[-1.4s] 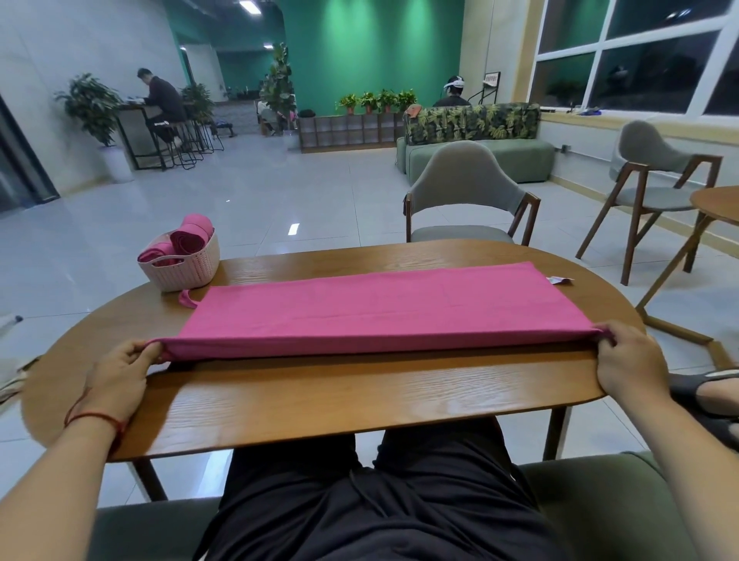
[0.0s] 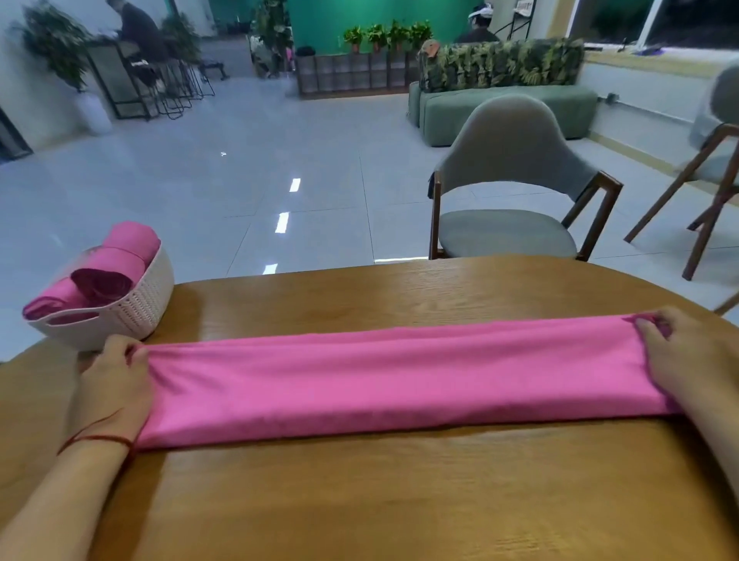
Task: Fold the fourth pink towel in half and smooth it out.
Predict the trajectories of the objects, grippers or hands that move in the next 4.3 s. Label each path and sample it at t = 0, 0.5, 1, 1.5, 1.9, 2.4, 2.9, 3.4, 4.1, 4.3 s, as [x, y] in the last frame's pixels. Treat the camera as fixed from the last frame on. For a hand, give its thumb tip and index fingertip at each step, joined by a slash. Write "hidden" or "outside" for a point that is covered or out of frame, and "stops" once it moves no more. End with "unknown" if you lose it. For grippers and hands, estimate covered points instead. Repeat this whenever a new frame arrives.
left hand: [141, 351]/[143, 353] [149, 354]/[152, 355] [141, 336]/[142, 340] [194, 341]/[189, 331] [391, 366]/[386, 331] [189, 370]/[187, 340] [296, 411]/[295, 390] [405, 423]/[390, 406] [427, 397]/[416, 398] [400, 400]/[402, 400]
right hand: [649, 316]/[650, 321] [635, 313]/[635, 322] [636, 314]/[642, 325] [618, 309]/[622, 304] [399, 369]/[394, 335] [593, 352]/[602, 315] [570, 375]/[561, 364] [465, 413]/[462, 408] [448, 412]/[442, 398] [468, 402]/[462, 399]

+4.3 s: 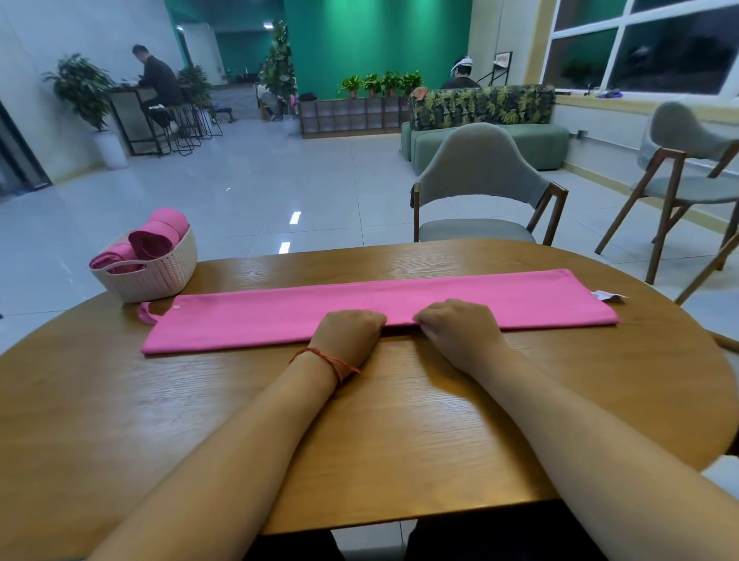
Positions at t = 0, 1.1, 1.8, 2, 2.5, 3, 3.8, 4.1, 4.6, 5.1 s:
pink towel: [379, 305] [374, 311] [367, 325] [364, 336] [358, 239] [357, 298] [354, 278] [358, 285] [363, 265] [363, 322]
left hand: [374, 323]/[376, 326] [129, 321]/[143, 318] [84, 182]/[104, 211] [107, 164]/[136, 194] [13, 191]/[66, 241] outside/[51, 236] outside/[41, 259] [43, 233]/[78, 257] [116, 241]/[120, 238] [90, 383]/[104, 375]
right hand: [423, 320]/[421, 322] [620, 290]/[611, 292] [612, 170]/[598, 192] [558, 149]/[552, 191] [652, 161]/[623, 202] [678, 144]/[649, 182] [651, 183]/[629, 212] [626, 180]/[618, 209] [580, 211]/[575, 208] [609, 330]/[596, 311]

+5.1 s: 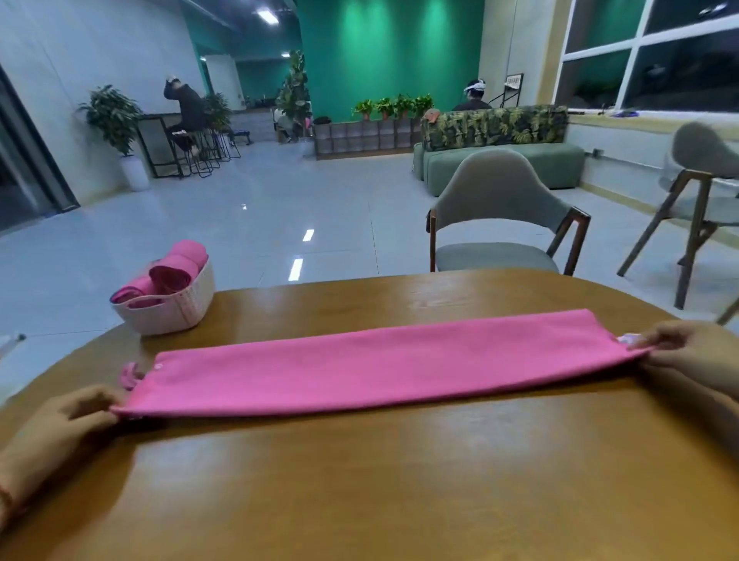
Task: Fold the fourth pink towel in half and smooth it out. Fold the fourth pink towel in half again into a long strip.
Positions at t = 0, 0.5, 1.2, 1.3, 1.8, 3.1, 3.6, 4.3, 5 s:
pink towel: [385, 365] [388, 391] [385, 386] [385, 386] [385, 386] [422, 369] [409, 365] [389, 365] [389, 392]
left hand: [104, 431]/[118, 423] [138, 410]/[151, 410] [302, 372]/[298, 348] [272, 370]/[268, 349] [194, 357]/[192, 354] [384, 323]/[393, 306] [393, 298]/[371, 282] [396, 288]/[396, 277] [386, 415]/[386, 378]
right hand: [653, 379]/[638, 358] [650, 365]/[621, 373] [421, 381]/[427, 344] [463, 371]/[470, 337] [560, 351]/[583, 328] [449, 404]/[438, 351] [385, 365]/[384, 319] [366, 365]/[376, 325] [409, 504]/[399, 426]

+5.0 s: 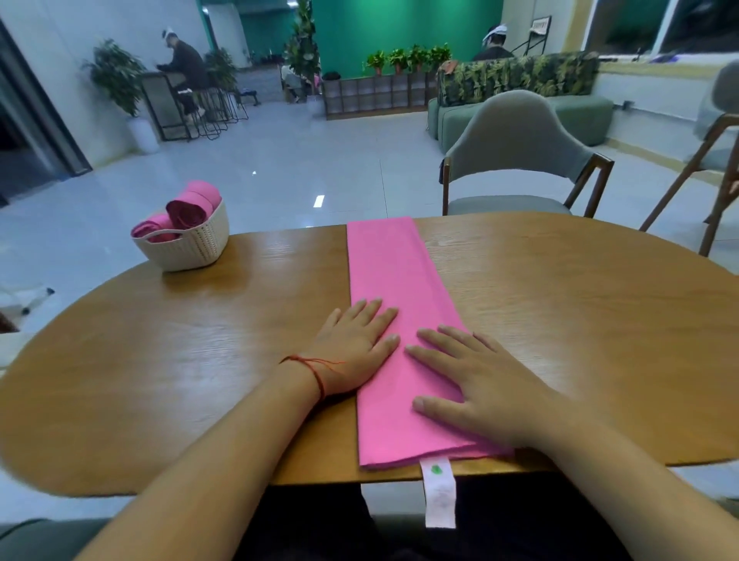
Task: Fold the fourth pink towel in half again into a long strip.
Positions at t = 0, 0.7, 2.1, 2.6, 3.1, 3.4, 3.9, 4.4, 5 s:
left hand: [395, 334]/[395, 303] [404, 447]/[403, 402] [391, 410]/[391, 401] [357, 415]/[382, 421] [384, 400]/[376, 397] [369, 397]/[376, 394] [370, 415]/[374, 396] [360, 394]/[355, 398] [356, 386]/[350, 398]
right hand: [416, 398]/[407, 339] [430, 457]/[418, 412] [457, 419]/[452, 406] [468, 410]/[455, 413] [450, 400]/[447, 404] [460, 399]/[467, 394] [455, 425]/[458, 402] [461, 390]/[473, 397] [457, 396]/[456, 383]

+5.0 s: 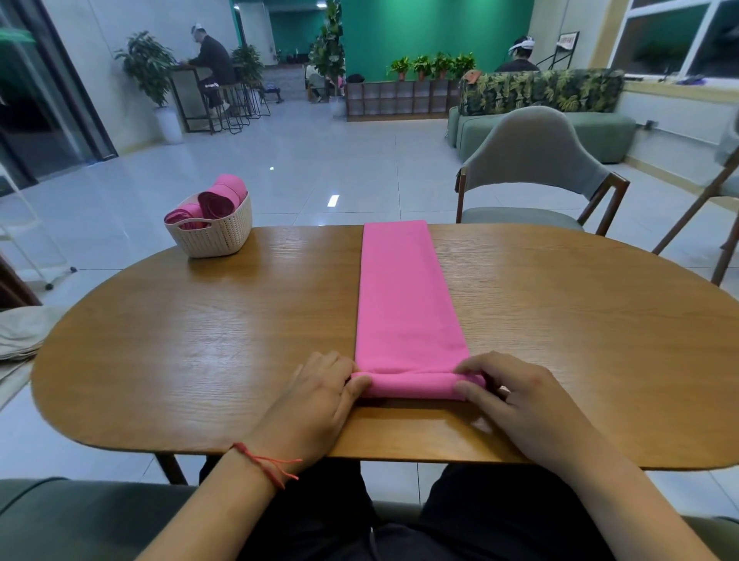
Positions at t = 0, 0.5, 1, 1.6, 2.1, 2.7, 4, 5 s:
left hand: [367, 373]/[360, 385] [361, 386]/[375, 383] [365, 387]/[368, 358] [355, 394]/[372, 380] [369, 375]/[375, 356] [376, 400]/[368, 367] [366, 382]/[370, 356] [376, 387]/[374, 362]
right hand: [459, 389]/[458, 378] [464, 383]/[466, 383] [457, 391]/[447, 368] [461, 371]/[478, 391] [460, 395]/[456, 369] [456, 384]/[454, 370] [466, 363]/[454, 351] [468, 364]/[478, 378]

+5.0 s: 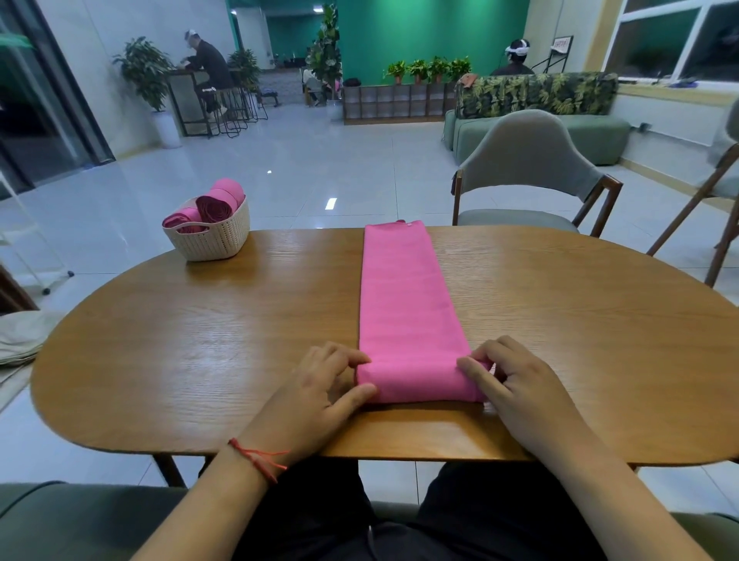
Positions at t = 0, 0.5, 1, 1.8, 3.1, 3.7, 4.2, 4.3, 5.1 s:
pink towel: [409, 315] [409, 313] [410, 319] [408, 314] [414, 324] [417, 332] [416, 327] [415, 326] [418, 331]
left hand: [373, 388]/[371, 363] [376, 391]/[373, 359] [370, 387]/[379, 370] [374, 389]/[371, 343] [373, 386]/[367, 360] [372, 375]/[374, 361] [379, 387]/[373, 354] [378, 376]/[375, 349] [413, 360]/[388, 354]
right hand: [464, 365]/[473, 378] [448, 398]/[456, 362] [449, 378]/[458, 384] [448, 382]/[449, 358] [436, 393]/[456, 370] [443, 360]/[475, 385] [439, 384]/[459, 360] [434, 396]/[456, 357] [445, 333]/[474, 366]

